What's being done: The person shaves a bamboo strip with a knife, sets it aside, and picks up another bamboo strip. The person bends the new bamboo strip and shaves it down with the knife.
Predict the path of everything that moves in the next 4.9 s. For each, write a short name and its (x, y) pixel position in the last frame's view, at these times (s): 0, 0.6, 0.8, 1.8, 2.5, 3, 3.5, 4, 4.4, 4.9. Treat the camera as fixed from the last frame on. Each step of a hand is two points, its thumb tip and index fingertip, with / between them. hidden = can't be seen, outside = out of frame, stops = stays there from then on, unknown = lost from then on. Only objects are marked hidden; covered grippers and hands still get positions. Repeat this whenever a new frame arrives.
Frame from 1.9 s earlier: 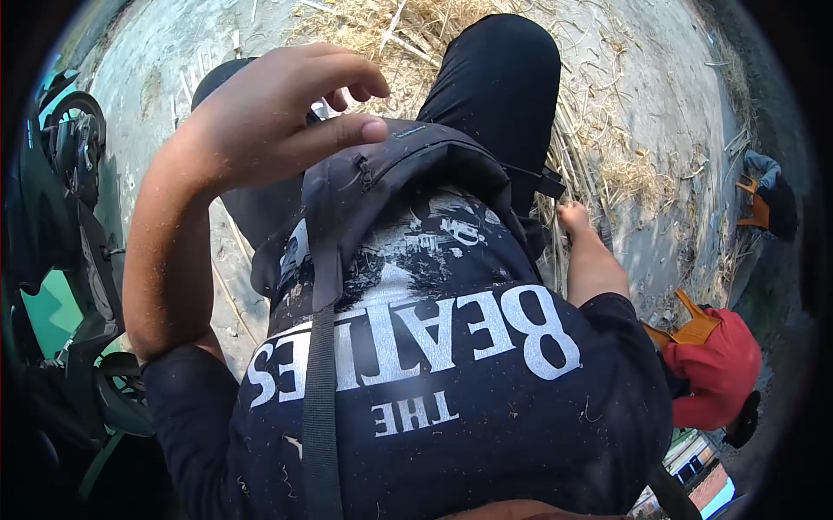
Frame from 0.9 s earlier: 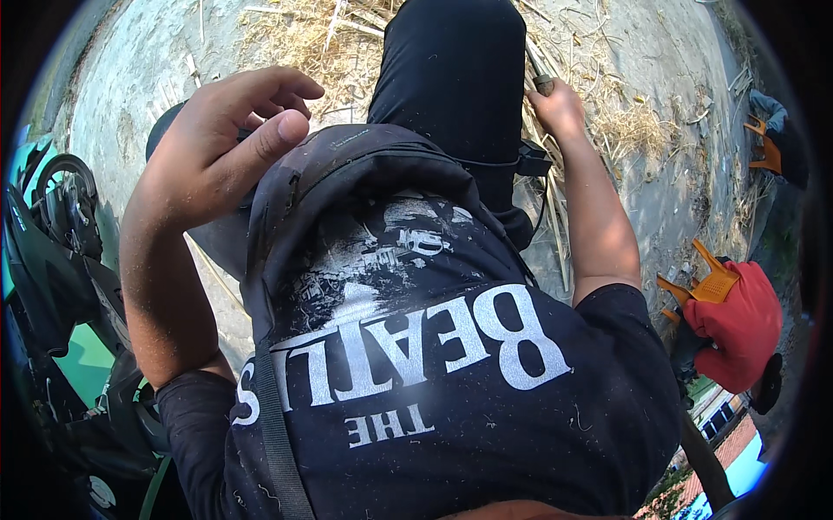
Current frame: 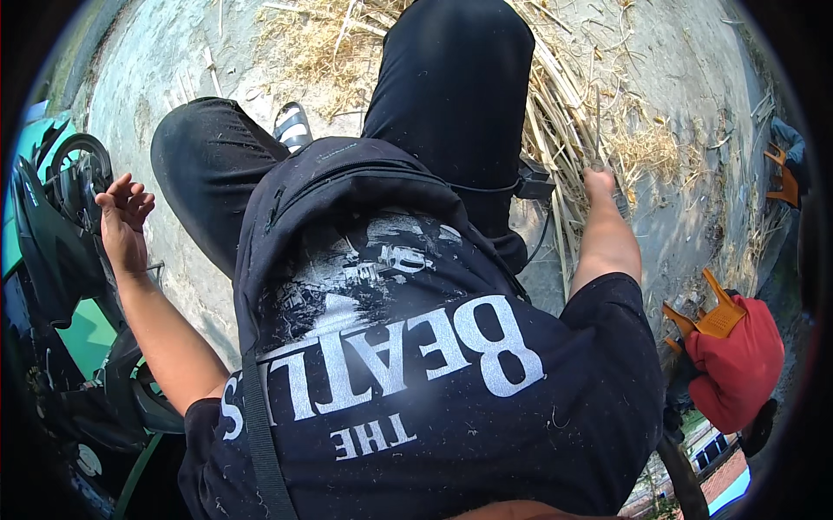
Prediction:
long steel knife with wooden handle: (597, 130) (573, 110) (599, 103) (589, 115) hidden hidden hidden (176, 70) (194, 40) (181, 61)
long bamboo strip with a node: hidden hidden hidden hidden (658, 28) hidden (98, 85) (207, 100) (208, 85) (206, 90)
left hand: (101, 195)/(130, 173) (102, 226)/(128, 211) (102, 230)/(128, 217) (114, 216)/(145, 196) (109, 158)/(126, 134) (136, 71)/(78, 62) (134, 201)/(130, 206) (211, 243)/(227, 260) (209, 236)/(228, 248) (211, 236)/(229, 250)
right hand: (587, 171)/(597, 169) (573, 146)/(586, 141) (585, 147)/(597, 145) (598, 166)/(609, 158) unknown

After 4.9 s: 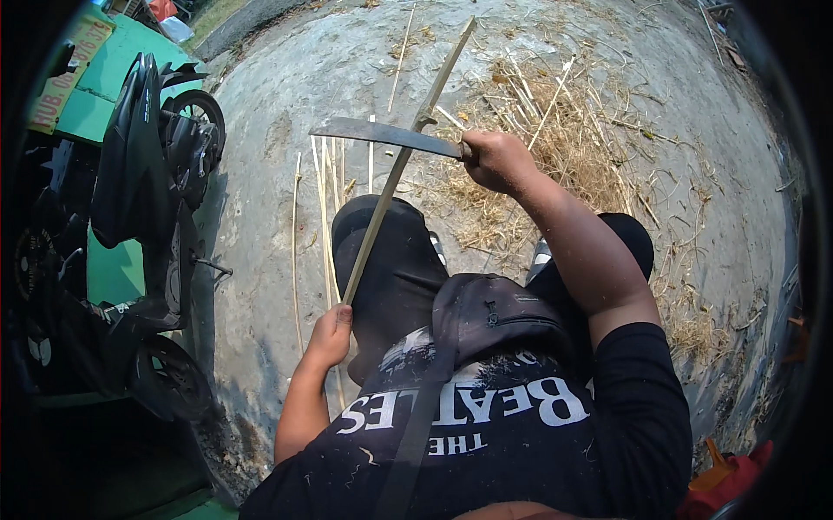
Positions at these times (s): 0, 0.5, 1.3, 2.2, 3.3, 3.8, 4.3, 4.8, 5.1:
long steel knife with wooden handle: (394, 135) (400, 122) (443, 92) (423, 128) (486, 65) (446, 88) (446, 85) (441, 88) (487, 64)
long bamboo strip with a node: (396, 173) (381, 165) (400, 189) (415, 197) (411, 187) (405, 190) (409, 177) (409, 173) (405, 181)
left hand: (348, 303)/(348, 319) (346, 306)/(350, 325) (347, 316)/(339, 327) (336, 317)/(325, 324) (332, 312)/(325, 325) stops
right hand: (464, 156)/(470, 153) (469, 151)/(473, 149) (493, 146)/(489, 141) (497, 156)/(491, 150) (527, 124)/(525, 122) (513, 132)/(510, 128) (516, 125)/(516, 120) (515, 130)/(512, 124) (530, 119)/(526, 113)

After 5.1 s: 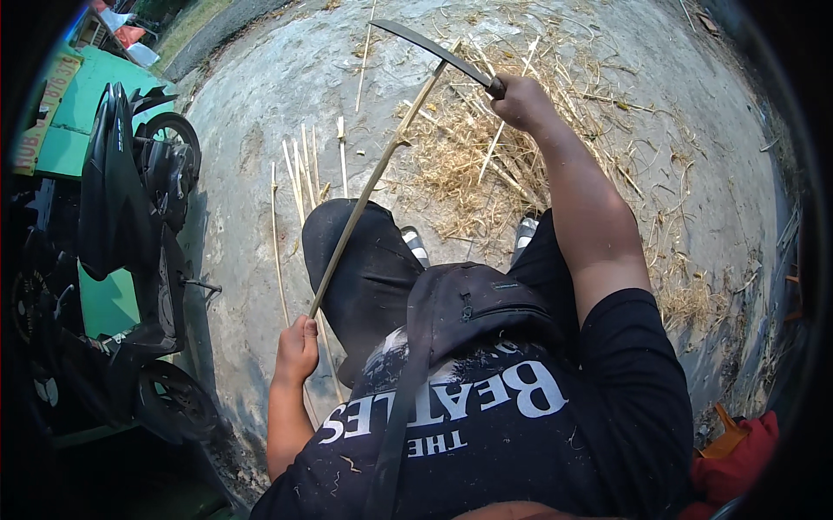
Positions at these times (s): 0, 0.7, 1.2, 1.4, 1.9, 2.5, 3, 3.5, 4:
long steel knife with wooden handle: (441, 52) (407, 79) (522, 25) (476, 27) (371, 146) (361, 163) (358, 198) (354, 214) (354, 209)
long bamboo strip with a node: (372, 181) (368, 167) (385, 194) (375, 191) (360, 191) (365, 201) (361, 213) stops
left hand: (313, 318)/(309, 331) (318, 322)/(318, 334) (319, 331)/(318, 341) (331, 339)/(332, 350) (327, 327)/(323, 336) (326, 322)/(319, 335) (326, 321)/(316, 330) (323, 315)/(314, 321) (322, 314)/(314, 320)
right hand: (492, 102)/(487, 96) (488, 104)/(482, 100) (515, 77)/(517, 76) (500, 86)/(501, 81) (452, 148)/(448, 144) (442, 158)/(438, 155) (435, 170)/(431, 169) (434, 172)/(429, 170) (439, 164)/(432, 162)

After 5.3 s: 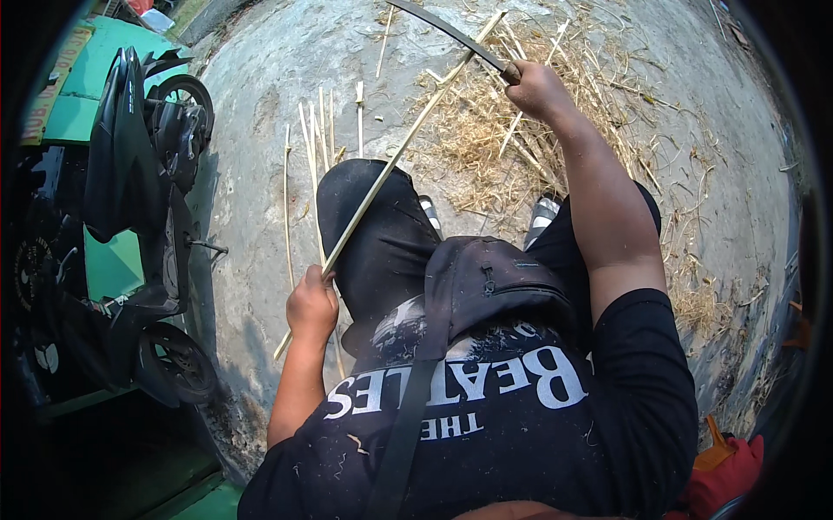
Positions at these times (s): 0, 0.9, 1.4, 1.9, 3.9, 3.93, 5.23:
long steel knife with wooden handle: (456, 34) (411, 84) (392, 84) (392, 95) (439, 46) (462, 34) (427, 74)
long bamboo strip with a node: (388, 168) (388, 162) (391, 153) (389, 159) (395, 166) (398, 164) (402, 153)
left hand: (330, 273)/(320, 277) (335, 270)/(329, 278) (325, 289)/(323, 300) (327, 294)/(325, 303) (327, 292)/(319, 298) (328, 290)/(319, 296) (328, 285)/(322, 293)
right hand: (515, 88)/(512, 85) (492, 100)/(488, 97) (480, 127)/(475, 119) (487, 115)/(475, 107) (513, 91)/(505, 88) (524, 86)/(517, 83) (507, 83)/(507, 84)

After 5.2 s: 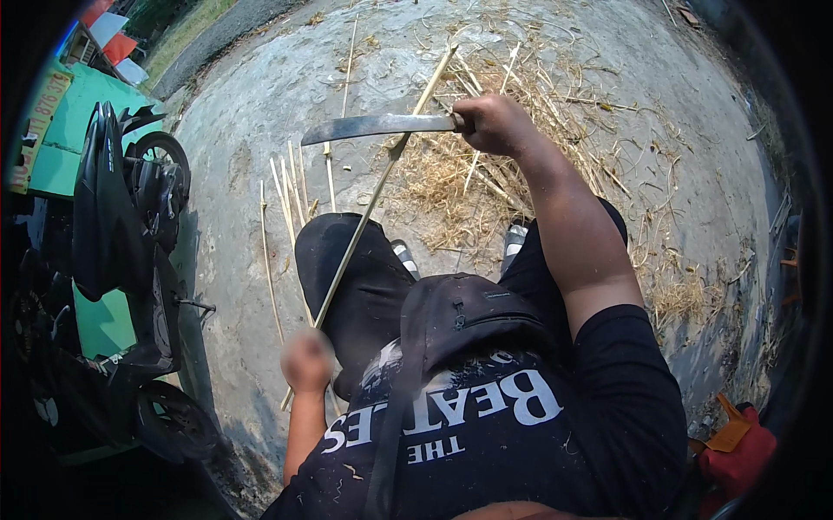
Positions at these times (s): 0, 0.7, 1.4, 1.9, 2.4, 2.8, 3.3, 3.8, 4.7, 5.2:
long steel knife with wooden handle: (387, 123) (501, 61) (382, 123) (381, 107) (382, 99) (359, 157) (377, 122) (379, 121) (368, 118) (350, 150)
long bamboo strip with a node: (372, 201) (340, 241) (344, 243) (344, 233) (347, 216) (361, 225) (366, 208) (365, 208) (359, 199) (361, 201)
left hand: (316, 336)/(311, 343) (288, 374)/(283, 386) (299, 365)/(290, 371) (308, 368)/(310, 377) (307, 354)/(312, 365) (309, 337)/(305, 353) (321, 338)/(313, 348) (316, 334)/(311, 351) (315, 341)/(313, 356) (316, 341)/(313, 356)
right hand: (463, 122)/(463, 123) (518, 111)/(517, 108) (453, 133)/(455, 129) (464, 129)/(459, 121) (460, 123)/(455, 119) (439, 154)/(436, 148) (453, 149)/(451, 143) (448, 149)/(441, 148) (448, 136)/(445, 133) (434, 157)/(428, 152)

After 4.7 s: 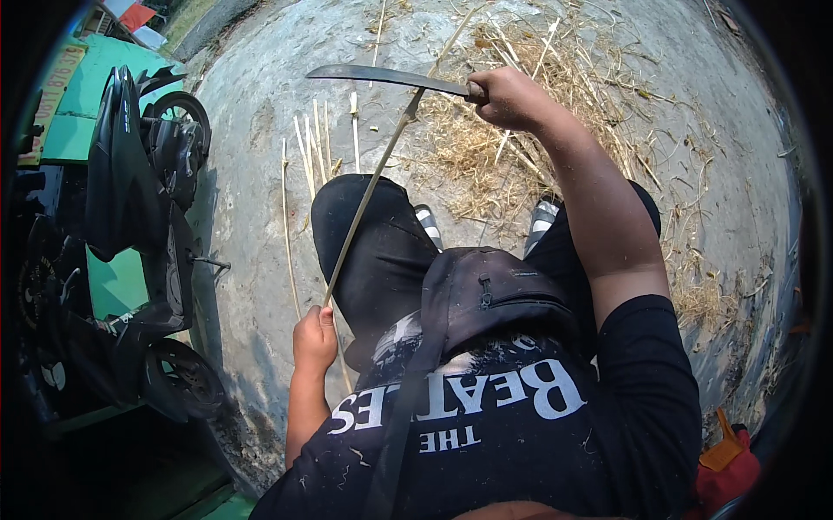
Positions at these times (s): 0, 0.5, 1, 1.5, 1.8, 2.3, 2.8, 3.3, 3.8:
long steel knife with wooden handle: (397, 77) (376, 109) (380, 92) (384, 88) (395, 65) (394, 79) (373, 114) (382, 126) (409, 70)
left hand: (328, 306)/(325, 322) (329, 306)/(325, 321) (331, 304)/(331, 319) (336, 299)/(340, 309) (335, 297)/(335, 310) (333, 301)/(330, 315) stops
right hand: (481, 102)/(478, 98) (466, 122)/(459, 117) (471, 109)/(469, 98) (464, 104)/(483, 85) (474, 80)/(485, 83) (473, 87)/(483, 86) (461, 103)/(464, 98) (462, 90)/(473, 94) (491, 72)/(498, 72)

